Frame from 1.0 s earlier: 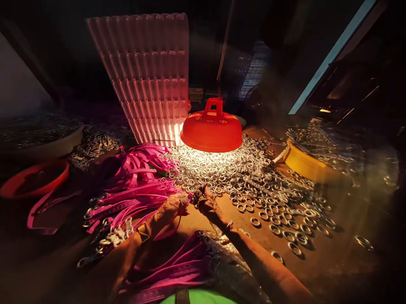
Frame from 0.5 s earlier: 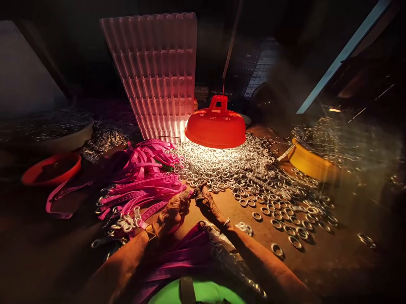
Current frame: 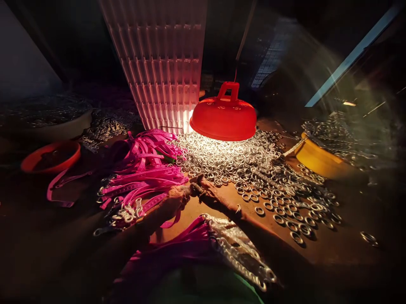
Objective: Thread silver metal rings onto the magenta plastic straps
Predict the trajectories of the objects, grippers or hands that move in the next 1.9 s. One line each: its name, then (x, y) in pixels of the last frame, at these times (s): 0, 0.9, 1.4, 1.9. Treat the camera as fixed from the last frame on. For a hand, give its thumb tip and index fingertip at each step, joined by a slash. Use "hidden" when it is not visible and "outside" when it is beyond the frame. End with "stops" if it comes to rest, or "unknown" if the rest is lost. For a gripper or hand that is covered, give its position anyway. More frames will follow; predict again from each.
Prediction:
magenta strap with metal clasp: (170, 220) (146, 243) (147, 239) (147, 250)
left hand: (194, 193)/(187, 197) (199, 255)/(192, 272) (199, 249)/(194, 258) (204, 260)/(196, 272)

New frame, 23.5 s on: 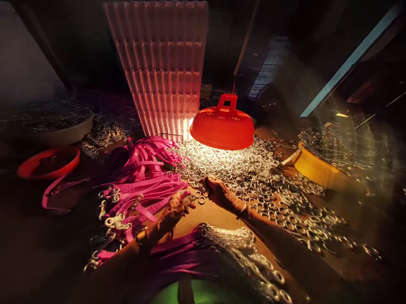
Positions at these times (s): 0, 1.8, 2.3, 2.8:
magenta strap with metal clasp: hidden (155, 212) (152, 215) (150, 219)
silver metal ring: hidden (226, 170) (197, 194) (193, 195)
right hand: (209, 188)/(203, 189) (214, 174)/(217, 173) (192, 194)/(190, 195) (192, 196)/(197, 196)

